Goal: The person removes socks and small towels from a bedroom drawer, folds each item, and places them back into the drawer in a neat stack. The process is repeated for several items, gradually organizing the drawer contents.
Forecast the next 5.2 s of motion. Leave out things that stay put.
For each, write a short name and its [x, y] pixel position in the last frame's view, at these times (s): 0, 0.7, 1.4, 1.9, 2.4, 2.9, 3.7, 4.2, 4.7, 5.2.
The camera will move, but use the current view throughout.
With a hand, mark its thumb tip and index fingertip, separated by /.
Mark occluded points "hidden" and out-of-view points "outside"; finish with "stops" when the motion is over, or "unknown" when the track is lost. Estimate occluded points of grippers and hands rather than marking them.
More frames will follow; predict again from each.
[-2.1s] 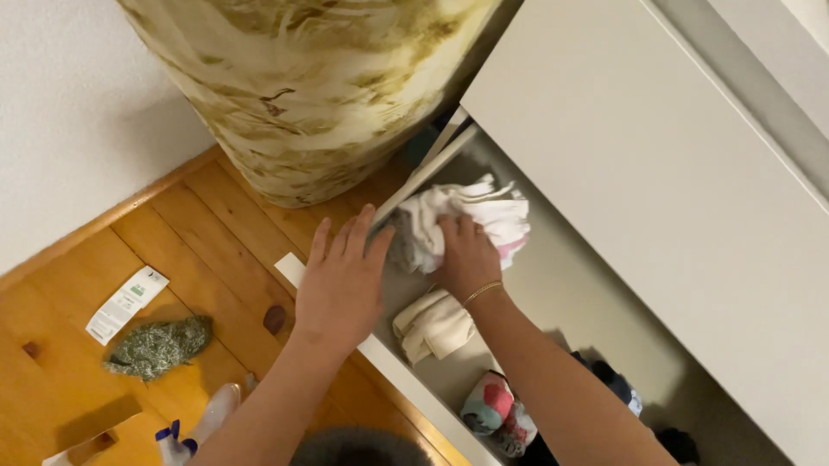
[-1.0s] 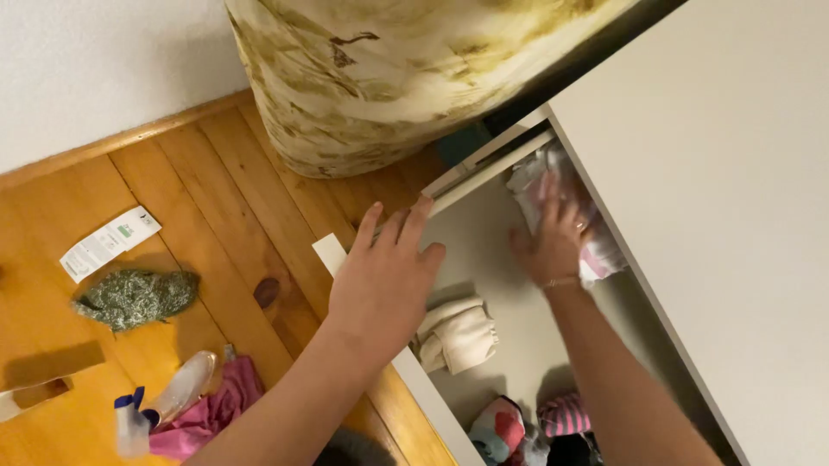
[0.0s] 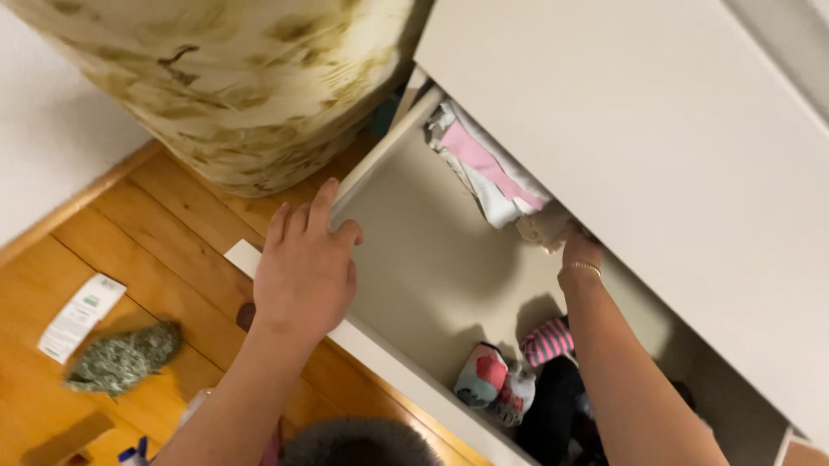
small beige folded cloth: [544, 227] [539, 245] stops
white terry towel: hidden hidden outside outside outside outside outside outside outside [408, 267]
left hand: [346, 263]/[349, 247] outside outside unknown
right hand: [540, 218]/[560, 225] outside outside outside outside outside outside outside [626, 403]/[581, 379] [435, 329]/[442, 337]

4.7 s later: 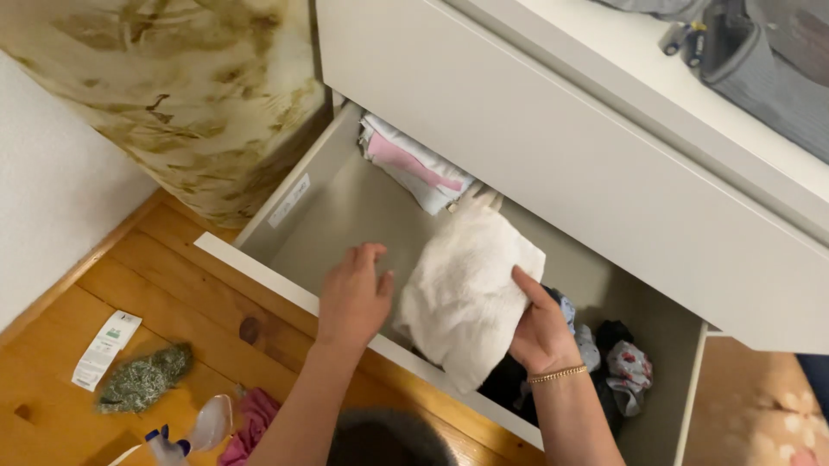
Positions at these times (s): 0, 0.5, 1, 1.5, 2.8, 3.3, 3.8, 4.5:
white terry towel: [466, 291] [342, 201] [343, 193] [345, 179] hidden hidden hidden [544, 283]
cream folded towel: outside outside outside outside outside outside outside [659, 347]
left hand: [390, 277]/[381, 255] [334, 249]/[341, 227] [338, 254]/[343, 227] [349, 261]/[351, 237] outside unknown
right hand: [510, 267]/[489, 268] [391, 271]/[397, 274] [342, 246]/[336, 201] [340, 198]/[350, 182] outside outside outside [718, 460]/[721, 422]

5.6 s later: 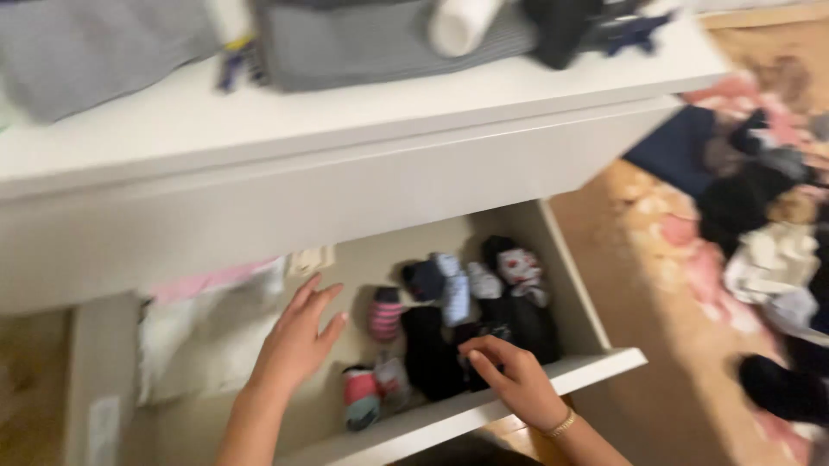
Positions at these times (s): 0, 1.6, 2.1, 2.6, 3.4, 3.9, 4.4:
off-white frayed cloth: hidden outside outside outside [297, 324] [234, 307] [212, 329]
right hand: [472, 354]/[461, 352] outside outside outside [394, 419]/[385, 407] [377, 398]/[377, 392] [462, 335]/[453, 329]

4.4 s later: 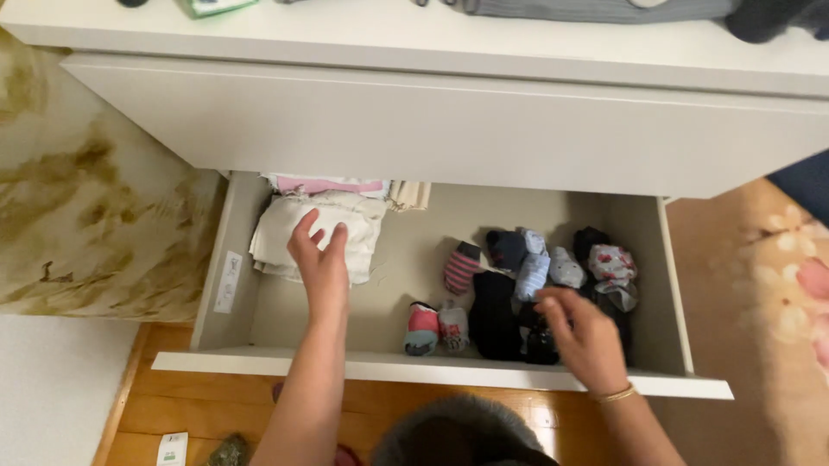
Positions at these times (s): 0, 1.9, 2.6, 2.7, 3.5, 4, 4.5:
thin white frayed cloth: hidden outside outside outside [668, 350] [561, 359] [541, 371]
left hand: [336, 228]/[313, 217] outside outside outside [627, 309]/[618, 298] [534, 363]/[509, 361] [491, 386]/[462, 393]
right hand: [546, 307]/[536, 299] outside outside outside outside/[746, 320] [638, 364]/[631, 348] [596, 375]/[614, 367]

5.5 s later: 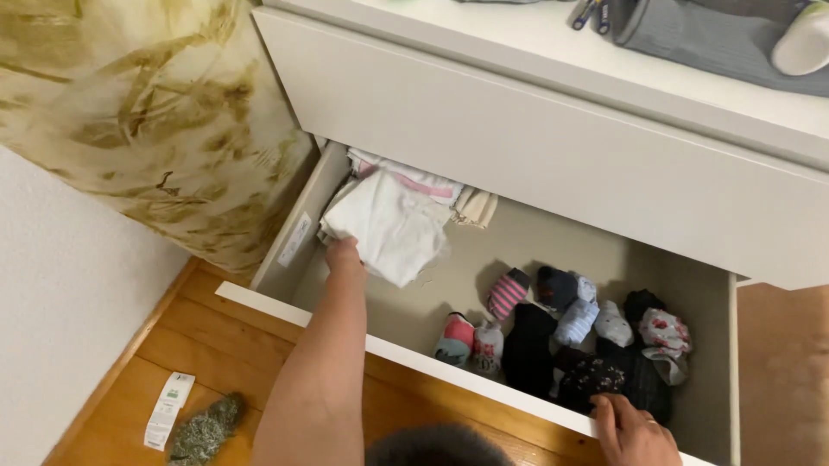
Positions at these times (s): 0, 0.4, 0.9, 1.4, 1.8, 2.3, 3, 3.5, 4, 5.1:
thin white frayed cloth: [391, 227] [401, 215] [372, 208] [378, 223] stops
white square cloth: hidden hidden hidden hidden hidden hidden outside outside outside [653, 411]
left hand: [356, 240]/[353, 239] [380, 212]/[376, 201] [389, 206]/[379, 184] [422, 215]/[385, 184] [433, 211]/[423, 191] [685, 325]/[672, 288] unknown
right hand: [604, 408]/[599, 396] [610, 400]/[601, 400] [598, 428]/[596, 407] [615, 414]/[602, 410] [603, 393]/[603, 395] outside/[801, 430] outside outside outside [686, 421]/[682, 435]

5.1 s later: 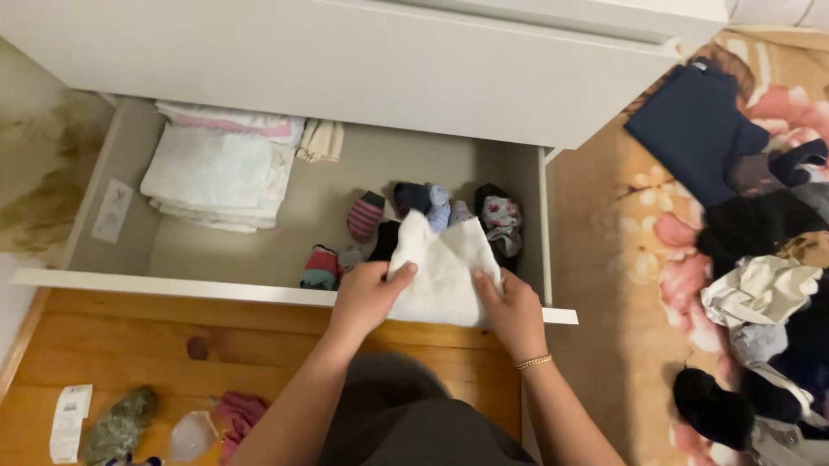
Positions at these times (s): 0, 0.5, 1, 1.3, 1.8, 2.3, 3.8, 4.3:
white square cloth: [440, 272] [432, 289] [311, 206] [195, 153] [200, 156] [202, 154] hidden hidden
left hand: [413, 268]/[401, 290] [398, 288]/[367, 292] [275, 202]/[272, 184] [154, 144]/[157, 133] [231, 153]/[210, 126] [243, 149]/[217, 124] unknown
right hand: [476, 274]/[485, 289] [471, 289]/[493, 292] [463, 289]/[471, 289] [475, 287]/[474, 289] [476, 283]/[472, 291] [470, 284]/[473, 285] outside outside

